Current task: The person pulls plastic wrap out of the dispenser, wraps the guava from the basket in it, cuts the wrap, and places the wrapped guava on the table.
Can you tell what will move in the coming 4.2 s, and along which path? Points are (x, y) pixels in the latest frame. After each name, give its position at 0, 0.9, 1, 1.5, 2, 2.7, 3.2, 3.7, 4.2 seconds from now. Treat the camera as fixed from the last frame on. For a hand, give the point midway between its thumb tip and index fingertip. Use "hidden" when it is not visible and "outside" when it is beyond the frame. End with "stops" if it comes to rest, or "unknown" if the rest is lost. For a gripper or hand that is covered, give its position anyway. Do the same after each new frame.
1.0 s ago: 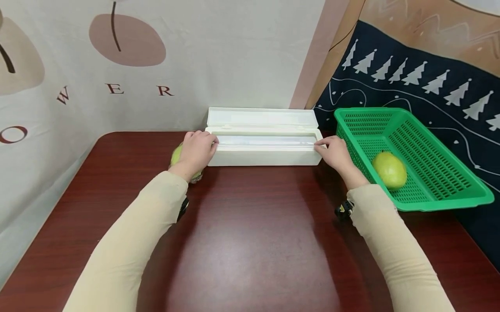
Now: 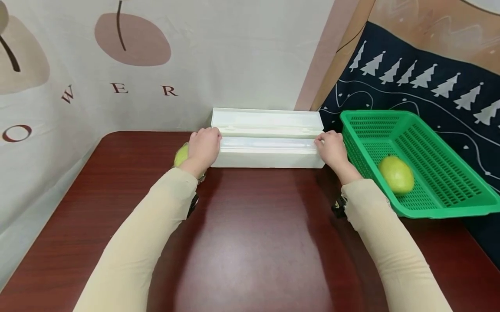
clear plastic wrap sheet: (269, 145) (268, 139) (267, 139) (266, 138) (269, 135) (270, 129) (274, 124) (276, 120) (279, 116)
left hand: (213, 138) (212, 131) (213, 130) (214, 127) (214, 118) (210, 107) (209, 95) (208, 86) (208, 77)
right hand: (311, 142) (309, 131) (309, 130) (306, 132) (311, 126) (323, 116) (333, 107) (342, 98) (351, 92)

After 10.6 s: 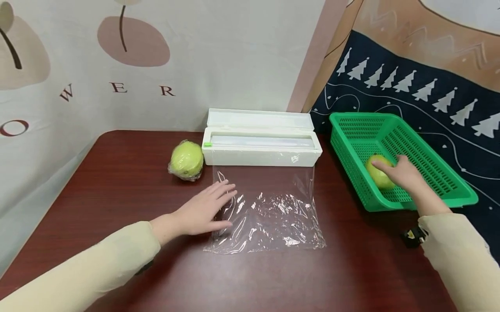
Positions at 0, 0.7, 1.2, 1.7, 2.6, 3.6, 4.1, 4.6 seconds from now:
green oval guava: (380, 172) (380, 171) (385, 165) (388, 154) (336, 141) (269, 189) (266, 192) (266, 198)
right hand: (383, 157) (381, 169) (385, 156) (389, 147) (341, 133) (267, 181) (264, 186) (262, 192)

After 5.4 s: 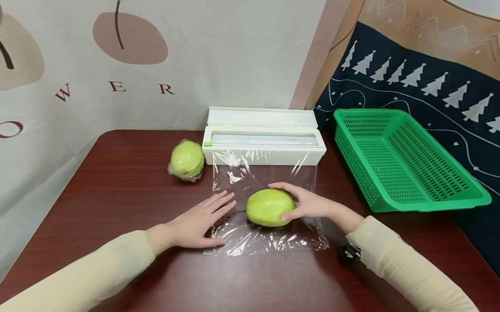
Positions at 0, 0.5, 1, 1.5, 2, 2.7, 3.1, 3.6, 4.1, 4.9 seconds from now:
green oval guava: (271, 208) (271, 207) (271, 207) (271, 207) (271, 207) (271, 207) (269, 206) (268, 203) (268, 199) (268, 187)
clear plastic wrap sheet: (266, 205) (266, 204) (265, 203) (265, 202) (266, 200) (266, 195) (266, 194) (266, 192) (267, 189) (269, 183)
left hand: (224, 222) (213, 245) (204, 252) (204, 250) (204, 243) (203, 230) (210, 228) (212, 229) (213, 216) (217, 184)
right hand: (268, 202) (304, 223) (313, 251) (316, 250) (320, 242) (321, 227) (321, 221) (319, 216) (317, 205) (310, 181)

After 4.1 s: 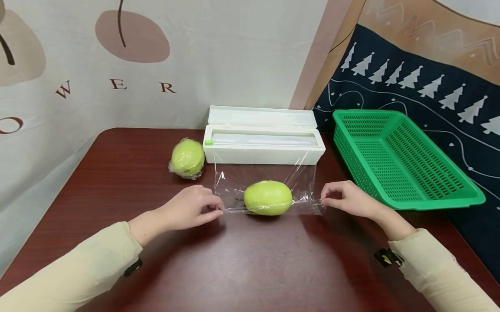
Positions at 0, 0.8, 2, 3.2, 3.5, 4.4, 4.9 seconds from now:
green oval guava: (268, 198) (267, 186) (266, 182) (265, 175) (265, 172) stops
clear plastic wrap sheet: (267, 187) (269, 182) (265, 179) (265, 174) (265, 171) stops
left hand: (214, 214) (218, 182) (223, 170) (250, 177) (252, 175) (251, 167) (249, 167)
right hand: (316, 203) (310, 180) (282, 182) (265, 176) (265, 175) (267, 169) (267, 168)

